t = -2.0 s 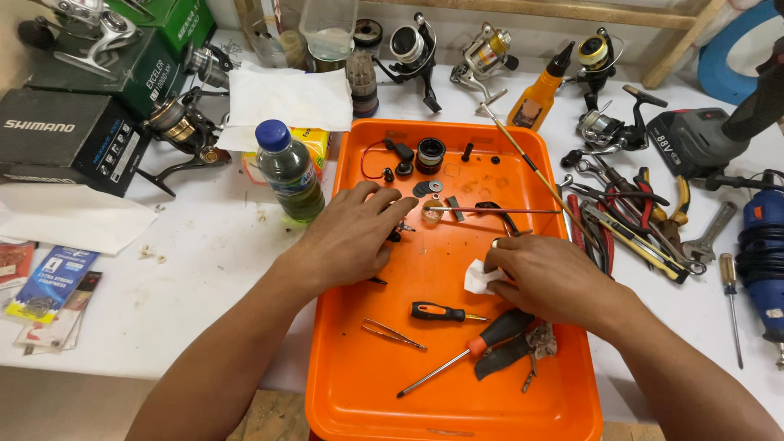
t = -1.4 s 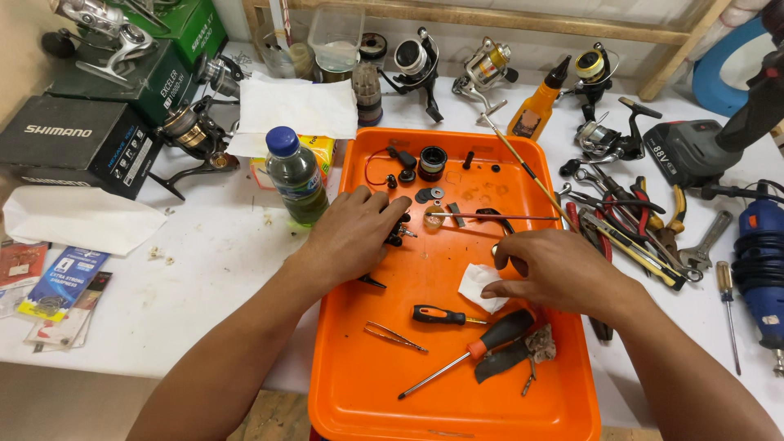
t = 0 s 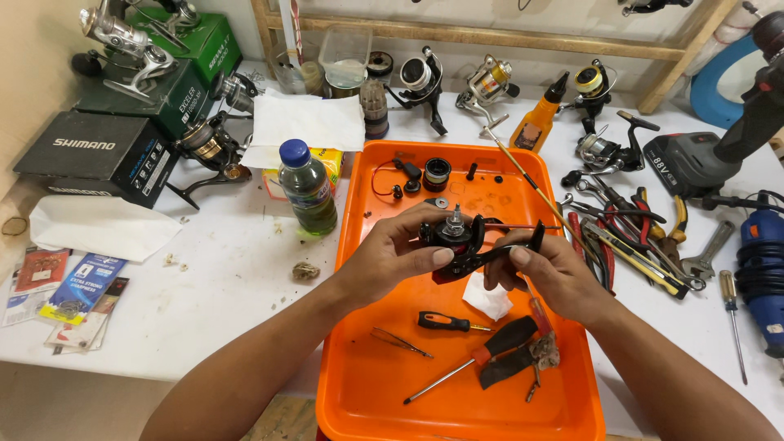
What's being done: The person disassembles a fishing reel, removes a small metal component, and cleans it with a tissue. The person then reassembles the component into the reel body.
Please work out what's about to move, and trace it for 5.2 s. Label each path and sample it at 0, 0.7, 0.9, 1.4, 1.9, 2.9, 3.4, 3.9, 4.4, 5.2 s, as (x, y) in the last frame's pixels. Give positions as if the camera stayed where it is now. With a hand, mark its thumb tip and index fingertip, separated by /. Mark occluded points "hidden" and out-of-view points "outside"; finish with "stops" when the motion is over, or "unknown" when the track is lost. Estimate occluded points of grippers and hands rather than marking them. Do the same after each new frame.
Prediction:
black fishing reel body: (453, 241) (450, 236) (449, 235) (465, 267) (442, 242) (445, 245) stops
left hand: (453, 255)/(462, 216) (459, 265)/(464, 224) (458, 266)/(462, 223) (469, 309)/(485, 258) (463, 273)/(467, 219) (462, 272)/(446, 222) (462, 270)/(431, 210) (470, 281)/(466, 219) (467, 272)/(471, 221) (460, 262)/(462, 209)
right hand: (512, 248)/(486, 269) (499, 243)/(482, 245) (500, 235)/(486, 223) (497, 230)/(493, 220) (499, 228)/(493, 218) (485, 271)/(477, 230) (483, 272)/(480, 227) (480, 268)/(473, 226) (481, 274)/(490, 258) (484, 272)/(486, 262)

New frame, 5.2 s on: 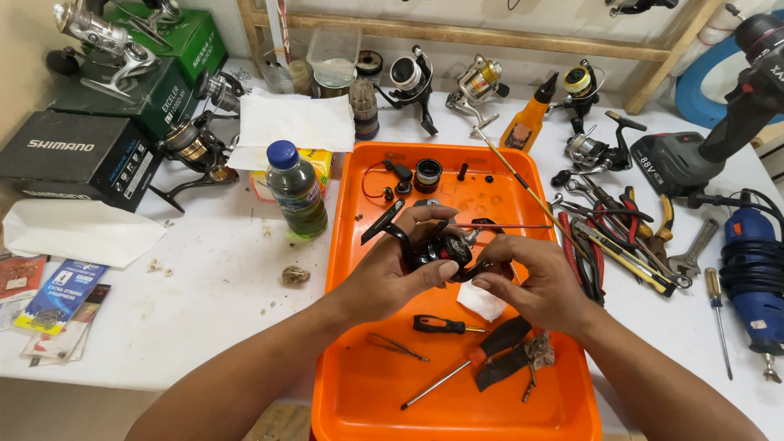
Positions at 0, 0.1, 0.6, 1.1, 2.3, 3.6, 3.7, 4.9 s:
black fishing reel body: (441, 251) (442, 250) (443, 262) (440, 269) (409, 247) (408, 226) (409, 226) (414, 235)
thin screwdriver with translucent red handle: hidden hidden hidden hidden hidden (525, 285) (526, 282) (496, 250)
left hand: (452, 267)/(453, 214) (450, 268)/(452, 214) (457, 301)/(452, 212) (442, 289)/(456, 253) (412, 209)/(416, 215) (418, 231)/(430, 208) (419, 232)/(429, 202) (423, 250)/(432, 209)
right hand: (476, 278)/(478, 267) (477, 275)/(479, 270) (477, 284)/(473, 276) (493, 270)/(496, 248) (486, 287)/(486, 281) (540, 305)/(543, 312) (535, 297)/(542, 296) (515, 260)/(506, 249)

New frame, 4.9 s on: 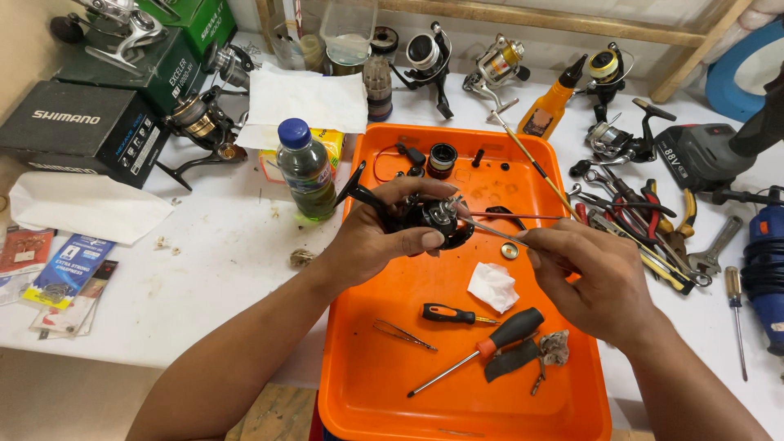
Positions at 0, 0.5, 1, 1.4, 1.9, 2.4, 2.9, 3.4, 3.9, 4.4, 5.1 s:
black fishing reel body: (429, 220) (425, 224) (425, 225) (427, 220) (424, 222) (425, 222) (425, 217) (426, 214) (426, 219) (433, 232) (436, 237)
thin screwdriver with translucent red handle: (514, 239) (511, 242) (512, 242) (511, 237) (513, 239) (514, 239) (506, 235) (504, 238) (509, 228) (518, 219) (499, 225)
left hand: (438, 236)/(449, 194) (434, 247)/(448, 208) (432, 246)/(446, 209) (435, 235)/(444, 202) (440, 239)/(448, 209) (441, 239)/(449, 210) (438, 228)/(444, 187) (438, 226)/(441, 187) (442, 232)/(448, 191) (455, 255)/(459, 189) (455, 257)/(454, 178)
right hand: (534, 250)/(525, 239) (533, 249)/(525, 241) (535, 249)/(524, 240) (531, 247)/(521, 236) (534, 248)/(527, 239) (535, 245)/(525, 238) (518, 242)/(505, 230) (516, 250)/(504, 231) (522, 238)/(512, 224) (503, 256)/(504, 217) (474, 253)/(468, 223)

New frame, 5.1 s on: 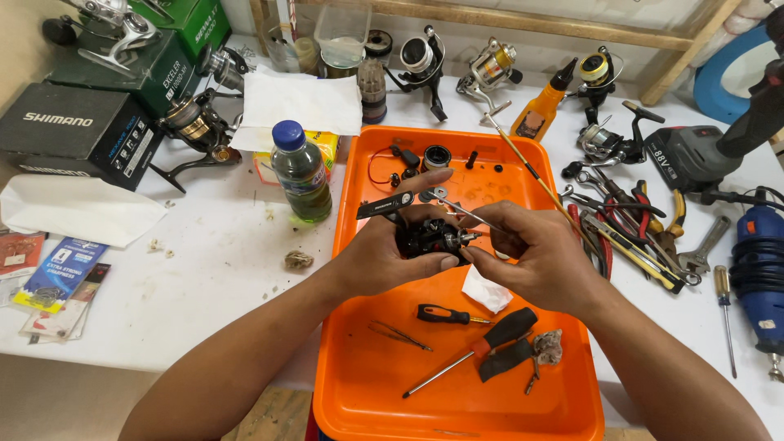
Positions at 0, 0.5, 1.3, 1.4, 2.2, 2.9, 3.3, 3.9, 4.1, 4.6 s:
black fishing reel body: (431, 238) (429, 233) (378, 197) (378, 197) (399, 208) (437, 240) (422, 220) (427, 224) (429, 226) (432, 230)
thin screwdriver with translucent red handle: (492, 225) (496, 217) hidden hidden (444, 183) (523, 229) (511, 215) (484, 269) stops
short black and orange screwdriver: (448, 315) (448, 315) (448, 315) (448, 315) (448, 315) (448, 315) (448, 315) (448, 315) (446, 315) (548, 243)
left hand: (449, 258)/(448, 180) (448, 251)/(446, 175) (401, 213)/(385, 131) (403, 215)/(387, 133) (419, 225)/(415, 161) (452, 257)/(458, 212) (432, 225)/(435, 198) (438, 229)/(443, 201) (442, 232)/(447, 201) (441, 231)/(444, 209)
right hand: (468, 253)/(462, 224) (476, 248)/(474, 221) (405, 229)/(420, 230) (400, 227)/(415, 227) (473, 199)/(454, 209) (486, 249)/(477, 223) (522, 230)/(521, 226) (461, 300)/(467, 280) (448, 327)/(453, 308) (556, 254)/(536, 236)

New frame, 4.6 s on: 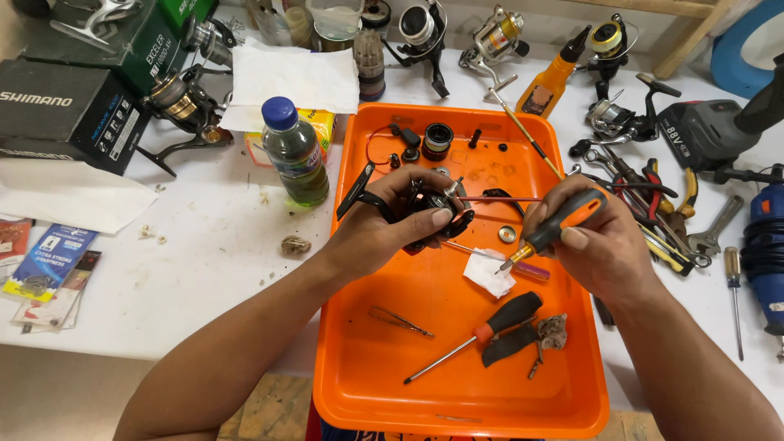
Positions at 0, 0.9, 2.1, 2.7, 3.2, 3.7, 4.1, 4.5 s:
black fishing reel body: (434, 213) (438, 225) (432, 227) (433, 257) (435, 279) (431, 290) stops
short black and orange screwdriver: (557, 225) (526, 257) (486, 245) (489, 283) hidden hidden hidden hidden
left hand: (444, 214)/(447, 190) (455, 239)/(465, 204) (453, 248)/(451, 194) (444, 284)/(460, 243) (438, 299)/(469, 246) (435, 307)/(469, 261) stops
right hand: (567, 237)/(545, 218) (503, 264)/(515, 240) (477, 266)/(487, 245) (473, 292)/(473, 264) (470, 284)/(466, 283) (467, 299)/(463, 302) stops

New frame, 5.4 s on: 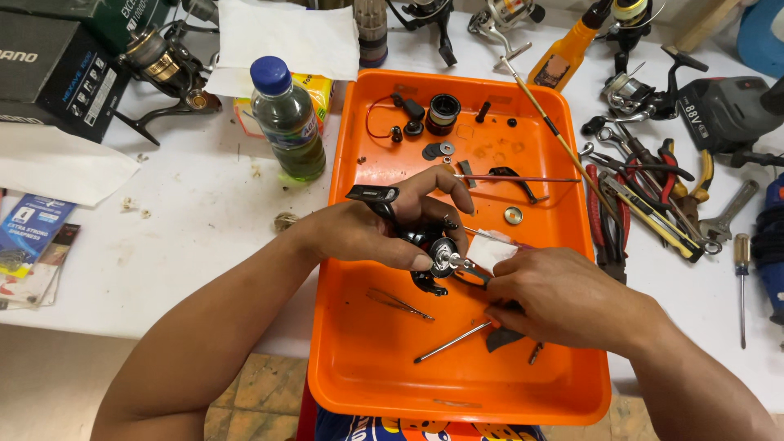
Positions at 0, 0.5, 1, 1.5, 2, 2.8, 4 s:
black fishing reel body: (431, 249) (425, 239) (386, 195) (357, 150) (346, 129) (359, 164) (408, 238)
short black and orange screwdriver: (500, 301) (463, 282) (462, 283) (483, 290) stops
small silver reel component: (461, 263) hidden hidden hidden hidden hidden (445, 209)
left hand: (425, 271)/(466, 212) (418, 260)/(457, 196) (372, 212)/(408, 138) (347, 158)/(372, 70) (338, 135)/(352, 57) (362, 127)/(383, 102) (451, 225)/(467, 207)
right hand: (502, 312)/(509, 311) (478, 317)/(482, 315) (469, 325)/(484, 323) (417, 195)/(421, 180) (386, 157)/(370, 146) (416, 196)/(400, 159) (453, 208)/(454, 194)

